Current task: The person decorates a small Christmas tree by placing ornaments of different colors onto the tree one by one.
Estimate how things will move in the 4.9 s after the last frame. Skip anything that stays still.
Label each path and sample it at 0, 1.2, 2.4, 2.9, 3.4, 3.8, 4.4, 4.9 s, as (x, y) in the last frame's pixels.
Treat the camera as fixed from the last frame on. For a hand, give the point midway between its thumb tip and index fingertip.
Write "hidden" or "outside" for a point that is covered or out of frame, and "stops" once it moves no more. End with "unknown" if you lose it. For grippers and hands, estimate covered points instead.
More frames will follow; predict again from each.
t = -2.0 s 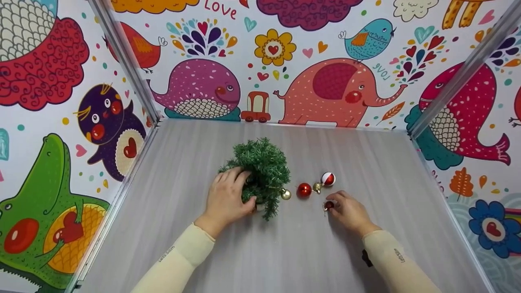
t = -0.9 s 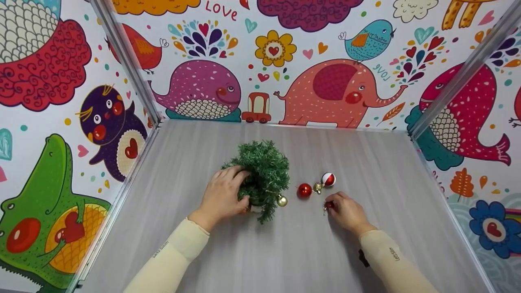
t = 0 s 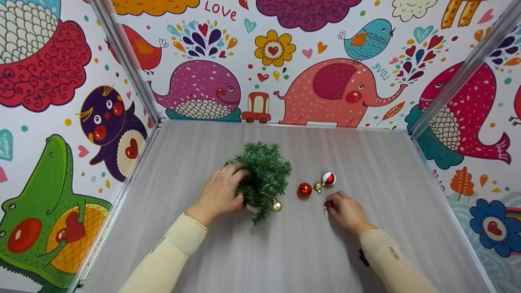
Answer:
small dark red ball ornament: (330, 204) (330, 204) (329, 205) (327, 200) (313, 197) (306, 197) (300, 197) (293, 198)
right hand: (328, 208) (328, 208) (329, 208) (326, 205) (311, 203) (305, 202) (299, 203) (292, 203)

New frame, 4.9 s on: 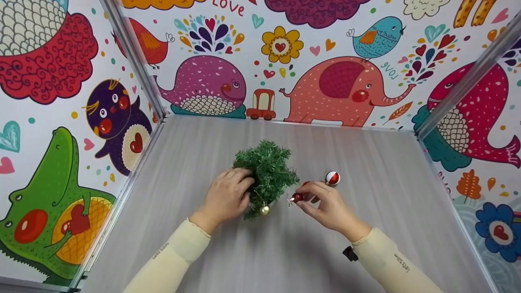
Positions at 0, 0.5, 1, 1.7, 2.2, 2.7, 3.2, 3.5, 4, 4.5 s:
small dark red ball ornament: (297, 197) (295, 198) (293, 199) (291, 201) (291, 201) (291, 201) (290, 201) (288, 205) hidden hidden
left hand: (249, 190) (268, 207) (281, 210) (285, 209) (285, 210) (285, 207) (279, 205) stops
right hand: (296, 202) (294, 203) (293, 204) (291, 207) (291, 206) (291, 206) (291, 205) (288, 208) (285, 208) (282, 208)

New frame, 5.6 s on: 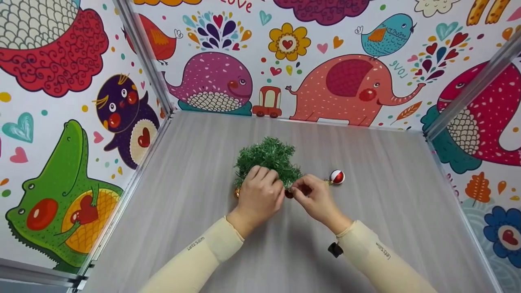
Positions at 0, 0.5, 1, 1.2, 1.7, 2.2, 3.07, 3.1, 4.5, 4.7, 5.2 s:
right hand: (294, 193) (291, 195) (288, 191) (288, 192) (288, 196) (289, 195) (298, 196) (299, 196) (315, 191) (311, 191) (311, 191)

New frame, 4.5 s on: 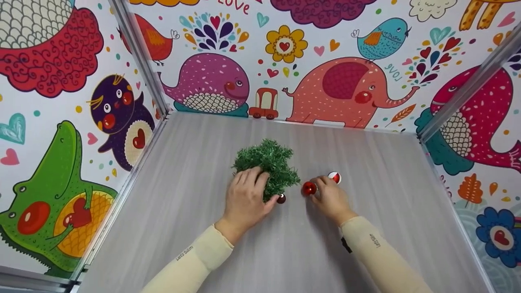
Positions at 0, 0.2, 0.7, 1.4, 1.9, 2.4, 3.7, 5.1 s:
small dark red ball ornament: (281, 199) (281, 199) (281, 199) (281, 199) (277, 199) (275, 200) (261, 203) (251, 201)
left hand: (272, 188) (271, 187) (274, 188) (273, 188) (269, 187) (268, 187) (256, 186) (249, 183)

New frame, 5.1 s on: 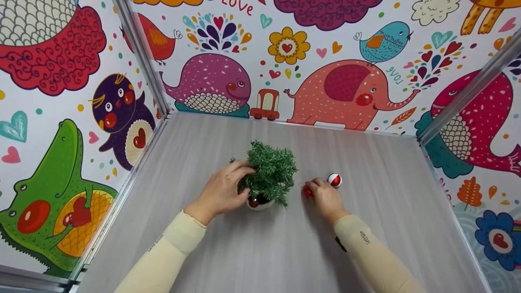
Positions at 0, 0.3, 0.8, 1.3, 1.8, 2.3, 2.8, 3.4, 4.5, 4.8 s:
large shiny red ball ornament: (308, 191) (307, 191) (309, 190) (310, 193) (305, 199) (299, 204) (290, 205) (285, 204) (279, 212) (278, 214)
left hand: (251, 184) (251, 184) (251, 184) (251, 183) (251, 184) (252, 184) (258, 189) (270, 199) (271, 203) (272, 204)
right hand: (309, 192) (309, 193) (308, 194) (310, 198) (306, 205) (299, 210) (290, 211) (287, 210) (284, 214) (281, 213)

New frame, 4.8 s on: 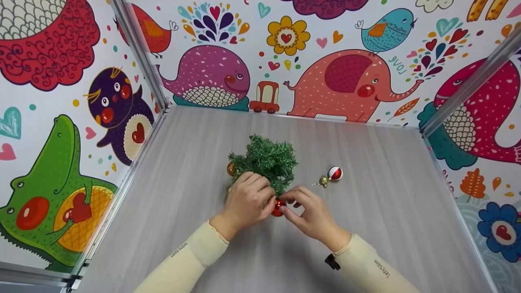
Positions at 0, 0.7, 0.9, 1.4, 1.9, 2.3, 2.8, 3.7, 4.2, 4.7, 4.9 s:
left hand: (272, 198) (274, 198) (272, 198) (273, 192) (273, 190) (273, 190) (273, 191) (275, 186) (272, 190) stops
right hand: (280, 207) (280, 203) (283, 202) (284, 196) (283, 192) (283, 196) (284, 193) (286, 192) (282, 198) stops

